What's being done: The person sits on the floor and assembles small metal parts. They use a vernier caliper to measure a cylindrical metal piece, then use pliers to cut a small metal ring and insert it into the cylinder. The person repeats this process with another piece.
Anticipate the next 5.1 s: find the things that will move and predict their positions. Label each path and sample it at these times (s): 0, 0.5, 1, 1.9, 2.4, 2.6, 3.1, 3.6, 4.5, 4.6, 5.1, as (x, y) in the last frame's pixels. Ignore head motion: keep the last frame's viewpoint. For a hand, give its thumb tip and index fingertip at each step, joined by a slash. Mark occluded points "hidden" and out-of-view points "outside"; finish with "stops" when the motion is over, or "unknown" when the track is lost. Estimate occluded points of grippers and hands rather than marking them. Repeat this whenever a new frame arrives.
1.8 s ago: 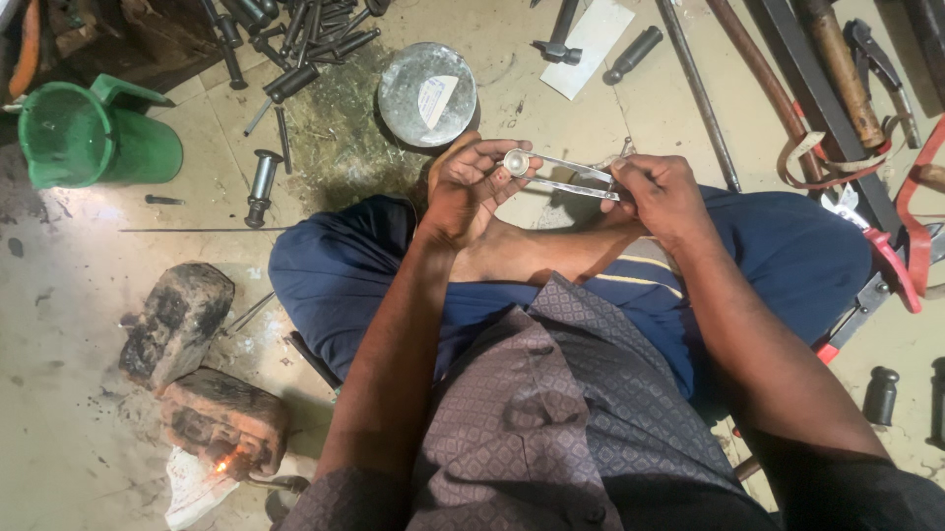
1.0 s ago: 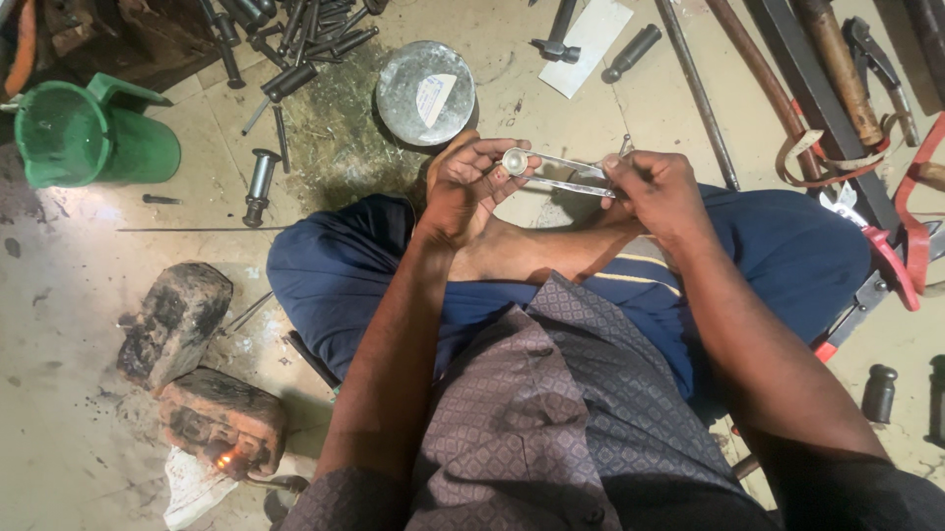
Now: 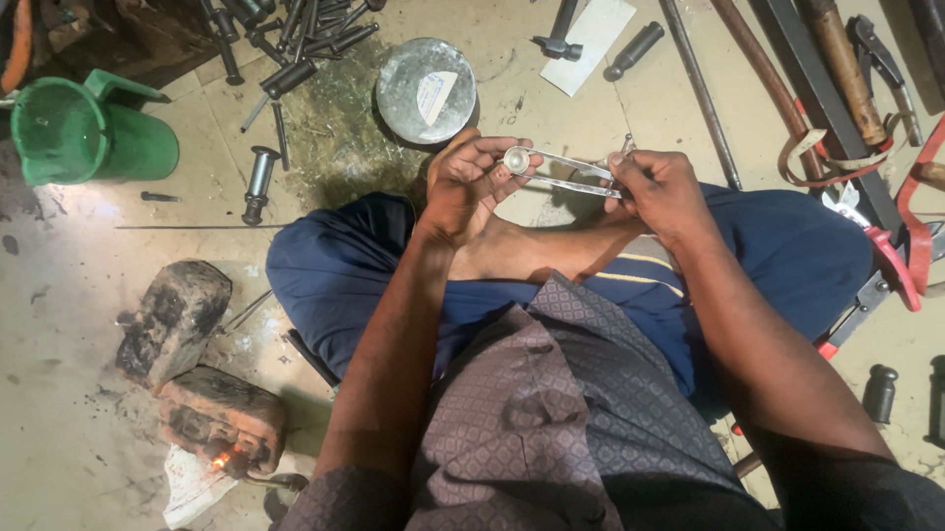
metal divider caliper: (588, 177) (589, 177) (589, 178) (588, 177) (604, 163) (594, 133) (500, 82) (469, 82) (476, 80) (474, 80) (440, 78)
small round silver metal piece: (515, 159) (516, 159) (515, 158) (517, 158) (358, 152) (352, 152) (356, 149) stops
left hand: (509, 167)/(516, 142) (508, 168)/(515, 144) (508, 166)/(515, 143) (507, 168)/(515, 144) (374, 163)/(363, 142) (352, 157)/(349, 141) (428, 130)/(434, 91) (446, 124)/(435, 88) (456, 126)/(439, 78) stops
right hand: (612, 161)/(604, 178) (612, 163)/(603, 177) (612, 163)/(604, 177) (611, 163)/(603, 179) (622, 174)/(625, 167) (603, 148)/(602, 128) (521, 84)/(523, 44) (481, 83)/(475, 51) (492, 80)/(487, 47) (491, 79)/(486, 47) (452, 78)/(436, 48)

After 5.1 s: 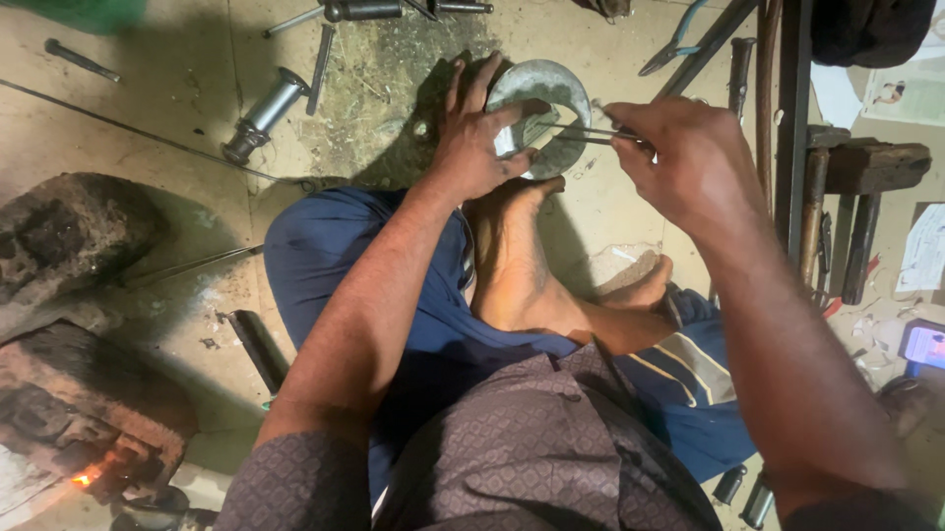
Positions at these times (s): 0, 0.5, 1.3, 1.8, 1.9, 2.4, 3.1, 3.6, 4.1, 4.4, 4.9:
metal divider caliper: (598, 136) (574, 140) (560, 133) (560, 131) (558, 130) (556, 125) (582, 96) (615, 100) (625, 136) (620, 159) (627, 191)
white semicircular printed card: (527, 130) (527, 130) (527, 130) (527, 130) (527, 130) (527, 130) (527, 130) (527, 130) (538, 127) (546, 124) (549, 122)
right hand: (612, 143)/(612, 106) (609, 148)/(577, 137) (606, 132)/(570, 124) (603, 131)/(567, 123) (611, 130)/(567, 124) (594, 119)/(551, 107) (595, 94)/(592, 50) (630, 91)/(652, 53) (640, 136)/(661, 132) (630, 170)/(639, 171) (652, 208)/(648, 199)

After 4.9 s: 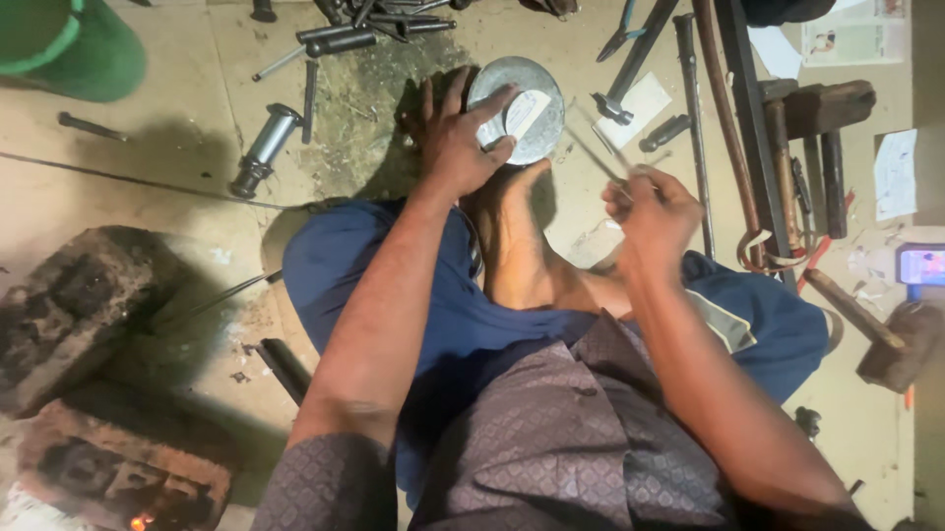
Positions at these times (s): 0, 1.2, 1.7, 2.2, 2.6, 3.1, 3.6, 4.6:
white semicircular printed card: (526, 112) (492, 149) (637, 203) (674, 205) (735, 210) (765, 209) (757, 227) (748, 243)
red-handled spring snips: hidden (835, 320) (782, 309) (747, 323) (707, 340) (698, 319) (710, 330) (722, 337)
left hand: (512, 143)/(514, 85) (482, 158)/(491, 143) (621, 208)/(613, 189) (667, 207)/(657, 195) (720, 223)/(709, 195) (751, 217)/(740, 206) (743, 242)/(697, 186) (741, 253)/(682, 174)
right hand: (634, 170)/(630, 164) (839, 328)/(866, 316) (782, 302)/(798, 309) unknown

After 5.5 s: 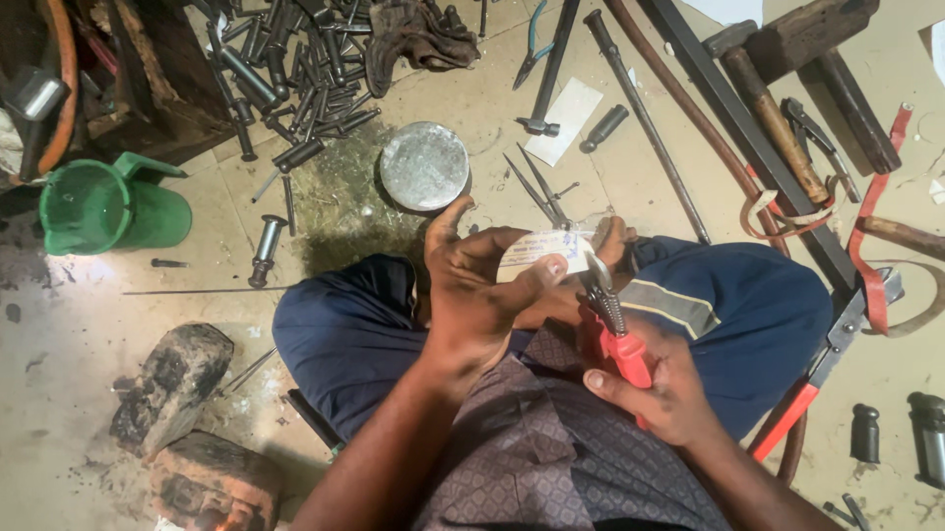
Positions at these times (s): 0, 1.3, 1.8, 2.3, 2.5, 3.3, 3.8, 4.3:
white semicircular printed card: (540, 254) (528, 257) (530, 266) (529, 272) (531, 275) (532, 273) (534, 281) (537, 290)
left hand: (553, 265)/(495, 194) (538, 267)/(503, 206) (538, 273)/(471, 196) (540, 282)/(472, 199) (542, 286)/(479, 197) (538, 277)/(545, 269) (540, 289)/(547, 279) (544, 298)/(550, 295)

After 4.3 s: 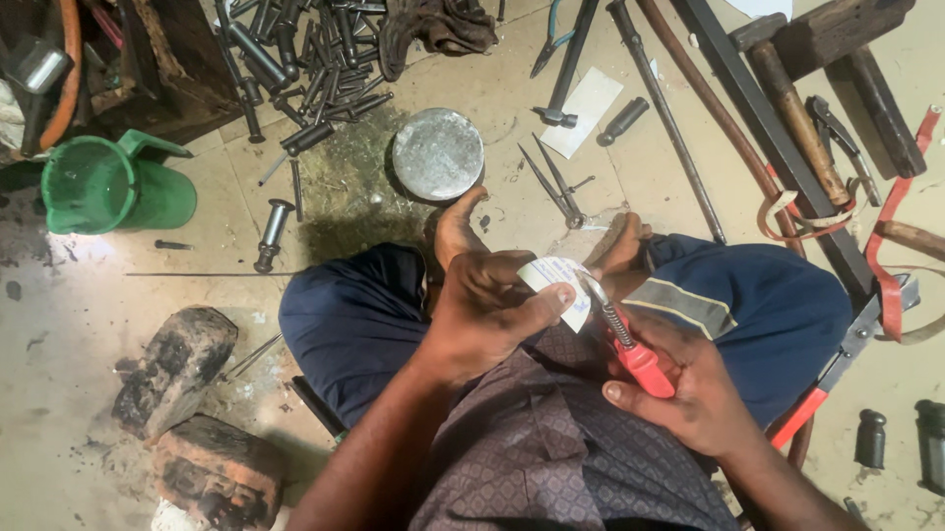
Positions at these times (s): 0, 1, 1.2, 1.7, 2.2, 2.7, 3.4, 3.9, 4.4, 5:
white semicircular printed card: (558, 288) (562, 274) (560, 277) (559, 282) (556, 288) (558, 288) (558, 293) (552, 300) (548, 308) (545, 320)
left hand: (565, 296)/(571, 293) (556, 270)/(555, 299) (554, 272)/(558, 290) (555, 281)/(564, 281) (552, 285)/(563, 291) (551, 288)/(559, 289) (549, 290)/(551, 300) (544, 295)/(537, 316) (542, 305)/(540, 308) (541, 318)/(534, 329)

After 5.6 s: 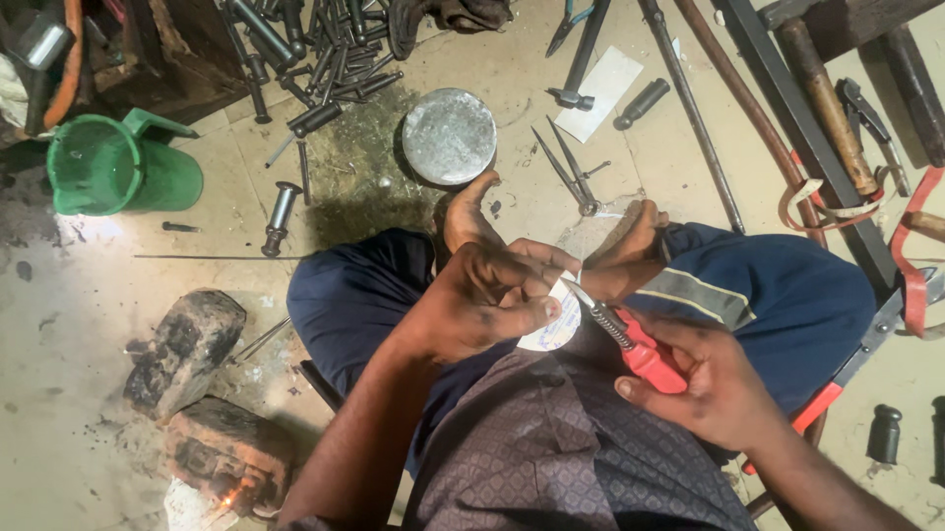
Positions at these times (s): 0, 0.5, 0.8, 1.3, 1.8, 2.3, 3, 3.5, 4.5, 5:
white semicircular printed card: (555, 320) (554, 322) (559, 292) (578, 292) (588, 308) (589, 314) (590, 311) (584, 295) (586, 285) (603, 301)
red-handled spring snips: (632, 345) (655, 329) (663, 328) (657, 352) (653, 355) (653, 360) (650, 359) (695, 324) (773, 329) (773, 329)
left hand: (553, 320)/(550, 322) (560, 320)/(551, 323) (555, 292)/(554, 298) (577, 287)/(581, 291) (593, 297)/(595, 303) (595, 300)/(597, 307) (595, 299)/(604, 303) (588, 286)/(594, 290) (569, 285)/(582, 276) (591, 307)/(587, 297)
right hand: (623, 392)/(619, 323) (634, 383)/(630, 313) (651, 373)/(683, 284) (642, 407)/(626, 341) (634, 407)/(615, 353) (634, 411)/(621, 362) (623, 406)/(618, 364) (658, 363)/(691, 299) (622, 294)/(614, 279) (614, 294)/(622, 269)

